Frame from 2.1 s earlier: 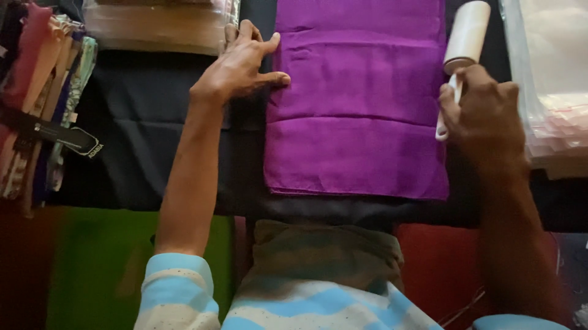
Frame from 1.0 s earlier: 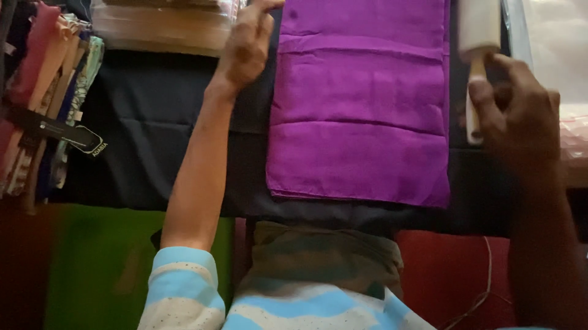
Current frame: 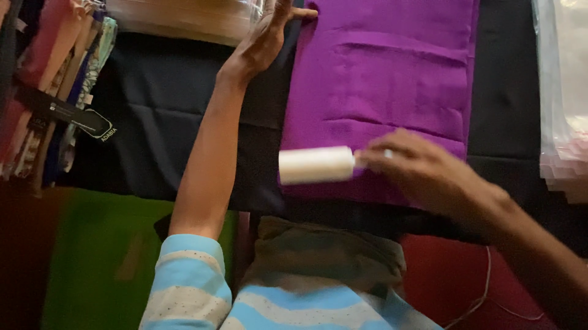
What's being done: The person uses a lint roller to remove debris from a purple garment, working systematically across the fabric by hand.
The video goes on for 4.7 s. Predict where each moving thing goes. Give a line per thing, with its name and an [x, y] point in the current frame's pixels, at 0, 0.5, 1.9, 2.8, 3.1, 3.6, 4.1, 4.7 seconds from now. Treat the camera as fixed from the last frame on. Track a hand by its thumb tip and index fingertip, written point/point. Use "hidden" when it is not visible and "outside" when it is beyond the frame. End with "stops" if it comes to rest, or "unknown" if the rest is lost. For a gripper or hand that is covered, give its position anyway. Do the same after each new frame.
white lint roller: [333, 163] [380, 28] [416, 43] [463, 45] [435, 87] [450, 174] [313, 162] [486, 134]
left hand: [285, 2]/outside outside/[336, 4] [390, 253]/[420, 194] [414, 230]/[435, 196] [402, 220]/[423, 203] [360, 217]/[369, 203] [291, 150]/[290, 136] [285, 127]/[291, 103]
right hand: [390, 173]/[359, 159] [418, 43]/[405, 39] [451, 56]/[443, 47] [498, 68]/[494, 53] [479, 103]/[466, 90] [484, 215]/[479, 196] [321, 206]/[317, 188] [469, 177]/[471, 162]

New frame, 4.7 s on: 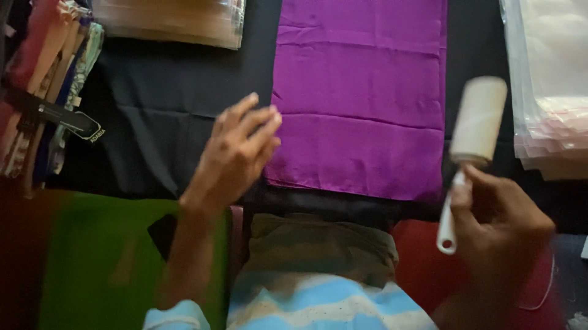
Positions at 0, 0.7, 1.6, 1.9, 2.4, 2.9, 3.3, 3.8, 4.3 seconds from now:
white lint roller: [472, 142] [433, 102] [402, 40] [470, 26] [338, 28] [448, 11] [307, 30] [333, 9] [280, 117]
left hand: [278, 141]/[282, 117] [303, 133]/[299, 68] [292, 63]/[296, 23] [292, 50]/[297, 15] [291, 53]/[292, 18] [279, 35]/[278, 2] [252, 26]/[263, 4] [227, 20]/outside [212, 9]/outside
right hand: [459, 184]/[460, 169] [424, 135]/[422, 127] [397, 78]/[394, 70] [453, 60]/[456, 52] [347, 63]/[339, 50] [440, 35]/[434, 29] [315, 63]/[309, 52] [362, 19]/[355, 9] [329, 122]/[313, 113]

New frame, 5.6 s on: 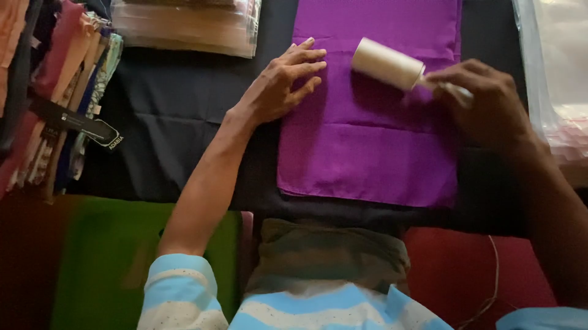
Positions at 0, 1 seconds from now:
white lint roller: [402, 72] [413, 146]
left hand: [318, 81]/[328, 66] [323, 96]/[329, 79]
right hand: [438, 91]/[428, 82] [466, 160]/[444, 150]

